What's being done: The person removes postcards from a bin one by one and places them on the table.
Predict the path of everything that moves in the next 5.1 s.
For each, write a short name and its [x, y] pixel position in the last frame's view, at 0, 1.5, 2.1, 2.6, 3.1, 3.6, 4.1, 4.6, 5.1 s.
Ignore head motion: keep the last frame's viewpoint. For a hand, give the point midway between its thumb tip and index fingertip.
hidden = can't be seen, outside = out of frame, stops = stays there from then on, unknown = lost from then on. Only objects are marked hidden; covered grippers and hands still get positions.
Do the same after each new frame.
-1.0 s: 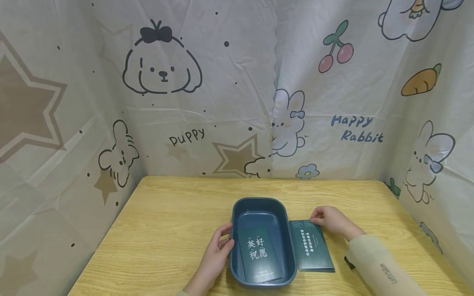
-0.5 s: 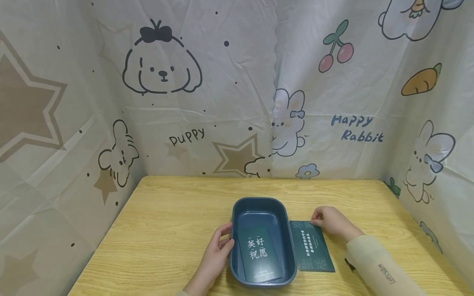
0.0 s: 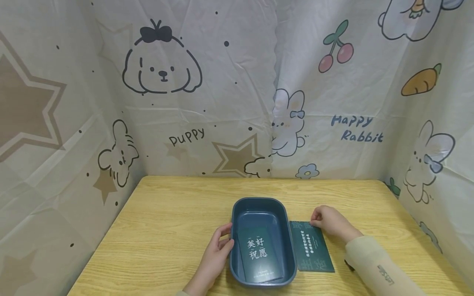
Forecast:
dark green postcard with large characters 美好祝愿: [259, 254] [259, 254] [259, 254] [259, 254] [259, 252] [259, 252] [257, 252] [258, 245] [278, 235]
right hand: [304, 220] [267, 213] [252, 229] [255, 232] [256, 232] [255, 230] [254, 223] [257, 216] [274, 204]

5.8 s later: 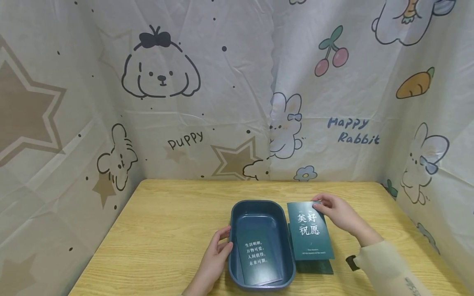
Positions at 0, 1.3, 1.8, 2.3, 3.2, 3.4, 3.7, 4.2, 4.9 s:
dark green postcard with large characters 美好祝愿: [310, 231] [310, 243] [309, 244] [308, 246] [308, 246] [307, 246] [308, 247] [308, 239] [308, 239]
right hand: [303, 202] [302, 216] [301, 218] [301, 219] [302, 222] [303, 222] [303, 222] [299, 219] [264, 220]

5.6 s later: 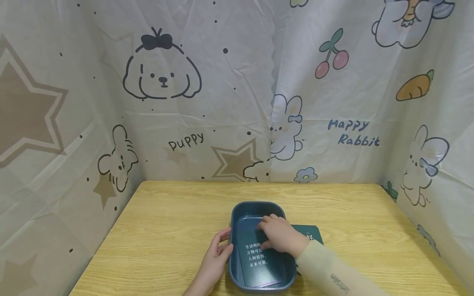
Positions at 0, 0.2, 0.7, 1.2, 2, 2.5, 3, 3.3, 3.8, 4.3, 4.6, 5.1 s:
dark green postcard with four lines of white text: [257, 258] [257, 258] [257, 258] [257, 257] [257, 255] [258, 253] [268, 234] [275, 232] [295, 230] [304, 235] [311, 238] [311, 246]
right hand: [253, 236] [254, 236] [255, 237] [254, 236] [255, 225] [256, 221] [268, 204] [275, 202] [292, 201] [300, 205] [305, 209] [302, 218]

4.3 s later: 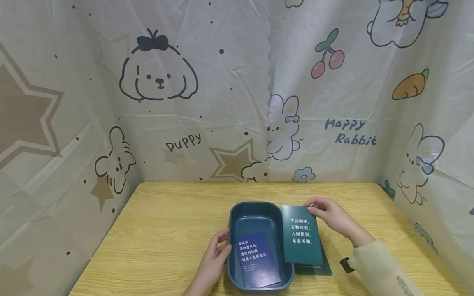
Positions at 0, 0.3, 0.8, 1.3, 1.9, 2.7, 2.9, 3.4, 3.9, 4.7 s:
dark green postcard with four lines of white text: [301, 234] [307, 238] [308, 246] [306, 247] [306, 248] [307, 249] [308, 243] stops
right hand: [298, 205] [303, 209] [300, 217] [300, 220] [301, 223] [302, 223] [302, 223] [298, 222] [282, 216] [255, 236]

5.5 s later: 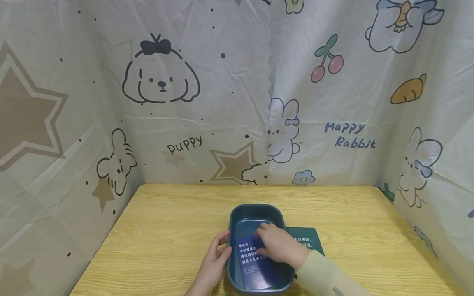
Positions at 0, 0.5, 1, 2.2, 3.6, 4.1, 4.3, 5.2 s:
blue postcard with white text: [257, 262] [257, 261] [257, 262] [257, 261] [257, 258] [257, 258] [257, 257] [288, 233]
right hand: [249, 241] [250, 241] [251, 243] [251, 242] [252, 229] [252, 229] [252, 227] [283, 203]

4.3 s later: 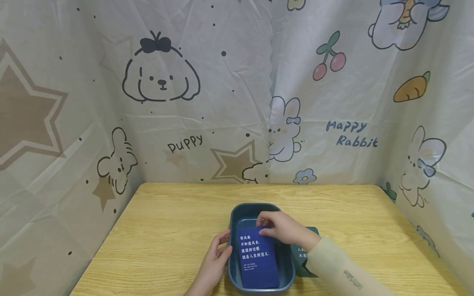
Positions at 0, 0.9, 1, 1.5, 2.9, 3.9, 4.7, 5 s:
blue postcard with white text: [258, 257] [289, 232] [296, 231] [313, 234] [308, 248] stops
right hand: [252, 226] [284, 202] [290, 201] [305, 206] [299, 222] stops

